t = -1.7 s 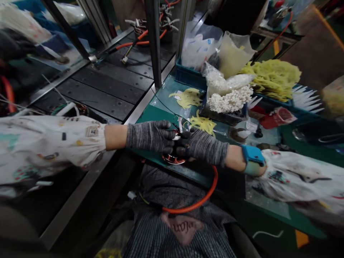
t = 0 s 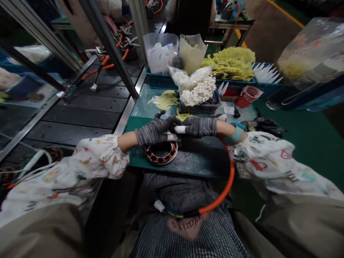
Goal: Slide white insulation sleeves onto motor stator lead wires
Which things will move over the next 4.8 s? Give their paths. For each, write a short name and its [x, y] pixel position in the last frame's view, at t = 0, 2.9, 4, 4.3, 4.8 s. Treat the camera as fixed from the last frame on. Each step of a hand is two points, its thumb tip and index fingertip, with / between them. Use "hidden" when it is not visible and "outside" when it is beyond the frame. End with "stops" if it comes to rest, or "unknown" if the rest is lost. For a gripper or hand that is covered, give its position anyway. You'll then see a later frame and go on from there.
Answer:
motor stator with white-sleeved leads and orange cable: [161, 148] [163, 147] [163, 158] [163, 158] [174, 161]
left hand: [176, 137]/[179, 127] [164, 164]/[170, 155] [161, 177]/[159, 142] [161, 173]/[156, 142] [172, 181]/[174, 146]
right hand: [171, 128]/[184, 133] [190, 139]/[181, 134] [159, 178]/[156, 170] [170, 177]/[162, 173] [176, 175]/[169, 161]

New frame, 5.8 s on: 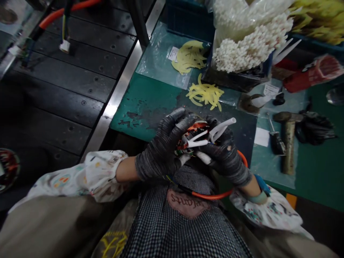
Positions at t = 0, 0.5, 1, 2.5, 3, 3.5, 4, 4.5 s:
motor stator with white-sleeved leads and orange cable: [193, 140] [193, 138] [186, 123] [181, 120] [180, 120] [176, 119] stops
left hand: [193, 154]/[197, 118] [191, 151]/[196, 114] [181, 137]/[187, 100] [182, 136]/[180, 131] stops
right hand: [197, 150]/[194, 144] [196, 148]/[193, 140] [188, 131]/[180, 125] [312, 85]/[290, 95] [205, 169]/[194, 163] [178, 123]/[177, 123] [186, 121]/[185, 120] [187, 130]/[185, 129]

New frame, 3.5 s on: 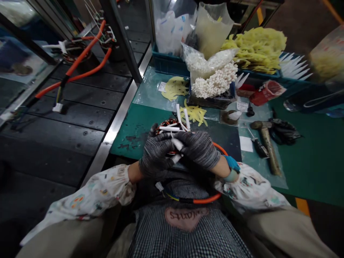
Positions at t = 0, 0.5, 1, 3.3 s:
left hand: [181, 152]/[179, 150] [181, 152]/[176, 152] [180, 152]/[178, 150] [155, 147]/[164, 150]
right hand: [173, 141]/[173, 141] [180, 139]/[178, 138] [182, 146]/[180, 146] [172, 133]/[163, 124]

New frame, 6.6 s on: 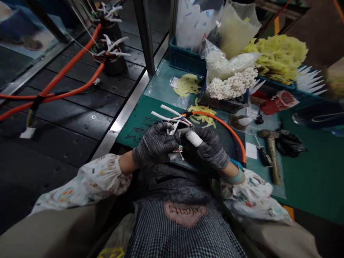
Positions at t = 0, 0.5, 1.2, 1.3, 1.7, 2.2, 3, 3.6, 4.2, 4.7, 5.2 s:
motor stator with white-sleeved leads and orange cable: [177, 136] [174, 137] [177, 135] [177, 135] [177, 134] [177, 133] [181, 134] [182, 143] [192, 153] [204, 145] [210, 144]
small white glue bottle: [245, 120] [245, 120] [245, 120] [245, 120] [245, 120] [245, 120] [241, 119] [189, 164] [194, 170] [212, 167] [220, 158]
left hand: [180, 150]/[179, 147] [181, 150]/[181, 147] [183, 149]/[181, 145] [182, 149]/[181, 145] [182, 150]/[181, 145] [178, 149]/[178, 148] [174, 131]/[179, 117] [177, 142]/[182, 121] [180, 160]/[192, 147] [205, 143]/[211, 137] [221, 138]/[219, 133]
right hand: [185, 132]/[177, 135] [182, 140]/[180, 140] [183, 143]/[182, 144] [183, 143]/[182, 143] [183, 147]/[180, 148] [171, 148]/[169, 149] [239, 121]/[243, 121] [189, 167]/[187, 158] [192, 169]/[190, 166] [208, 164]/[209, 166] [214, 158]/[219, 153]

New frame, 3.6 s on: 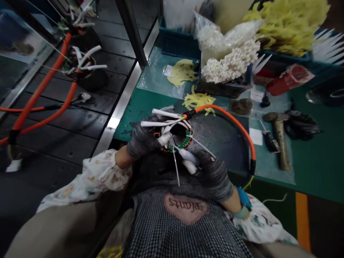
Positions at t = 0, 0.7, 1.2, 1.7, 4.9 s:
motor stator with white-sleeved leads and orange cable: [174, 134] [180, 143] [197, 134] [204, 133] [11, 110]
small white glue bottle: [187, 156] [192, 161] [211, 157] [219, 147] [245, 104]
left hand: [172, 134]/[175, 111] [175, 152]/[187, 137] [200, 133]/[208, 127] [218, 126]/[217, 121] [141, 129]/[147, 123]
right hand: [187, 158]/[185, 150] [188, 160]/[187, 157] [205, 155]/[208, 156] [212, 147]/[218, 142] [210, 114]/[203, 110]

